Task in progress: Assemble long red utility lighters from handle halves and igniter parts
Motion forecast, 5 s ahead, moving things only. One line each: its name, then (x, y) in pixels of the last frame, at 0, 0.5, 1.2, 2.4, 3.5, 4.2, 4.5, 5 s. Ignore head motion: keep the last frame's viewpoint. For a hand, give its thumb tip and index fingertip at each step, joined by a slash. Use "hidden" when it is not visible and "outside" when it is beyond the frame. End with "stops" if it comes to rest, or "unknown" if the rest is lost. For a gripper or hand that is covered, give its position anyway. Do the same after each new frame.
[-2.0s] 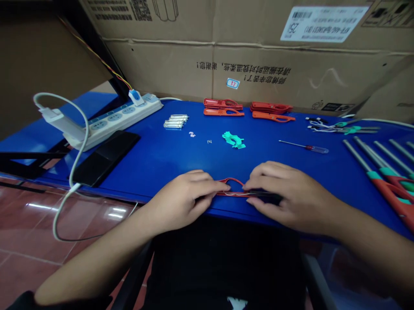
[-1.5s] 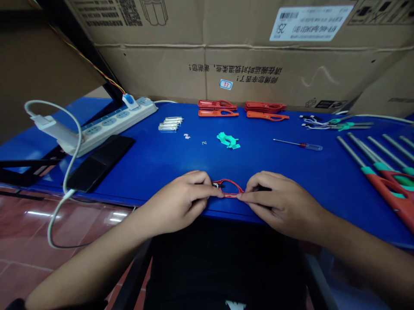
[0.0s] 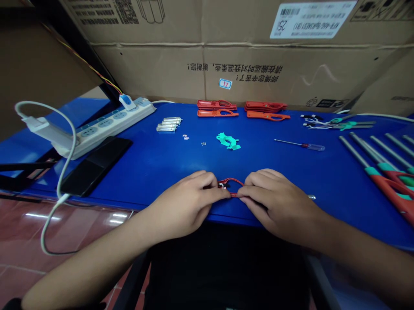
red lighter handle half with igniter rod: (229, 188) (229, 187) (230, 188) (246, 182) (233, 182) stops
small white plastic lever: hidden hidden hidden hidden hidden (187, 137) (215, 137) (229, 137)
left hand: (215, 198)/(235, 197) (212, 194)/(235, 198) (215, 192)/(233, 198) (227, 185)/(240, 181) (175, 133)/(176, 127) (183, 137)/(184, 137) (213, 140)/(213, 141) (222, 146)/(219, 149)
right hand: (243, 196)/(236, 198) (245, 195)/(234, 197) (247, 198)/(237, 199) (271, 189)/(264, 188) (247, 142)/(242, 143) (241, 152)/(236, 152) (237, 147)/(229, 139) (235, 152)/(228, 153)

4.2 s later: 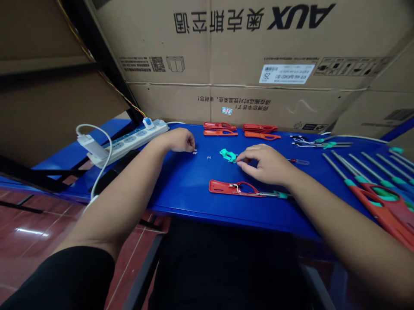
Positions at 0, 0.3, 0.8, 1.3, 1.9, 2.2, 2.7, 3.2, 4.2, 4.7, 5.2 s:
small white plastic lever: (195, 152) (219, 152) (230, 152) (242, 152) (238, 156) (237, 158) (237, 160) (238, 163) (227, 190) (231, 190) (231, 189)
clear gas cylinder: hidden hidden hidden (182, 146) (226, 157) (227, 158) (226, 159) (230, 162) (220, 189) (223, 189) (225, 188)
left hand: (192, 151)/(192, 151) (218, 154)/(217, 155) (225, 158)/(222, 161) (182, 150)/(180, 147) (229, 161)/(237, 160) (231, 161)/(238, 161) (231, 160)/(238, 160) (231, 160)/(238, 162) (225, 191)/(233, 188) (228, 191)/(237, 187) (228, 191)/(237, 186)
right hand: (240, 164)/(236, 164) (236, 160)/(231, 154) (235, 163)/(229, 165) (248, 153)/(245, 154) (245, 160)/(240, 162) (243, 163)/(239, 164) (244, 163)/(240, 165) (246, 164)/(241, 168) (241, 192)/(238, 194) (240, 189)/(238, 192) (242, 189)/(238, 191)

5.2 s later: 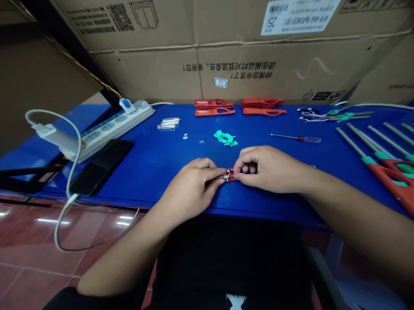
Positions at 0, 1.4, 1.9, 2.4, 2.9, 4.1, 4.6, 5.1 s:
green plastic trigger: hidden hidden hidden hidden (233, 143) (244, 159) (241, 173) (240, 173)
left hand: (224, 180)/(235, 174) (225, 180)/(235, 172) (225, 179)/(233, 172) (226, 179)/(234, 172) (222, 185)/(228, 176) (233, 185)/(239, 181) (231, 186)/(242, 182) (230, 182)/(238, 168)
right hand: (240, 176)/(236, 179) (241, 176)/(236, 180) (240, 176)/(236, 180) (240, 175)/(235, 179) (240, 147)/(236, 142) (255, 163)/(253, 168) (253, 175)/(250, 181) (251, 174)/(248, 181)

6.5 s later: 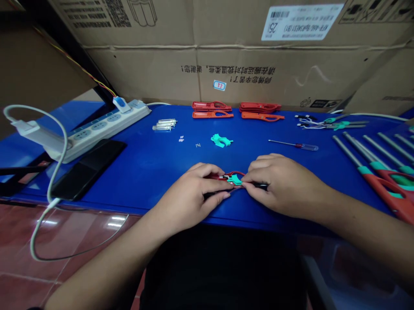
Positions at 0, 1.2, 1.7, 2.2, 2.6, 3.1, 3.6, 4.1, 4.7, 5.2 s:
small white plastic lever: hidden (221, 195) (221, 195) (220, 194) (220, 195) (221, 199) (221, 193) (222, 191) (224, 187) (226, 186)
left hand: (228, 193)/(240, 185) (222, 189)/(235, 175) (223, 190)/(236, 178) (213, 198)/(216, 191) (214, 198)/(214, 192) (219, 204)/(218, 198) (219, 197)/(222, 189) (220, 195)/(223, 188) (222, 192)/(223, 186) (223, 192)/(229, 181)
right hand: (246, 183)/(246, 192) (253, 189)/(249, 194) (243, 184)/(242, 193) (234, 188)/(231, 188) (236, 190)/(230, 190) (235, 191)/(232, 191) (237, 190)/(231, 189) (237, 190)/(232, 190) (238, 184)/(233, 186) (238, 183)/(233, 186)

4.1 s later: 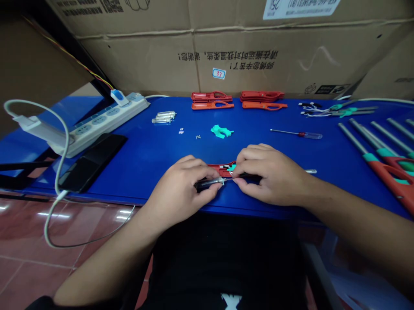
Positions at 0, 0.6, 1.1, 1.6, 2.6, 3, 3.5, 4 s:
left hand: (220, 185)/(223, 178) (223, 182)/(223, 176) (224, 181)/(230, 171) (223, 181)/(230, 170) (224, 180)/(229, 171) stops

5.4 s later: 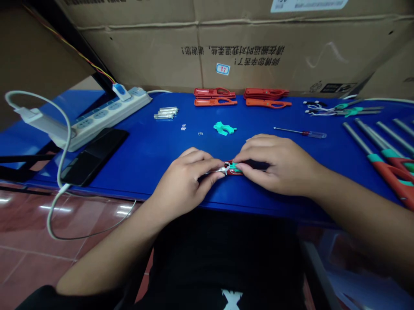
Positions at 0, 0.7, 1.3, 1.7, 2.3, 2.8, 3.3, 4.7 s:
red lighter handle half with igniter rod: (230, 170) (225, 170) (222, 170) (222, 169) (223, 169) (230, 168) (235, 166) (235, 168)
left hand: (223, 174)/(227, 168) (218, 171)/(219, 166) (215, 164)/(219, 166) (214, 167)/(212, 164) (210, 162)/(210, 164) (220, 157)/(225, 151) (227, 171)/(235, 172) (227, 173)/(235, 175)
right hand: (238, 166)/(232, 168) (227, 165)/(224, 167) (223, 164)/(224, 166) (223, 164)/(224, 165) (222, 165)/(222, 165) (267, 169)/(258, 165) (255, 173)/(244, 172) (258, 178)/(247, 177)

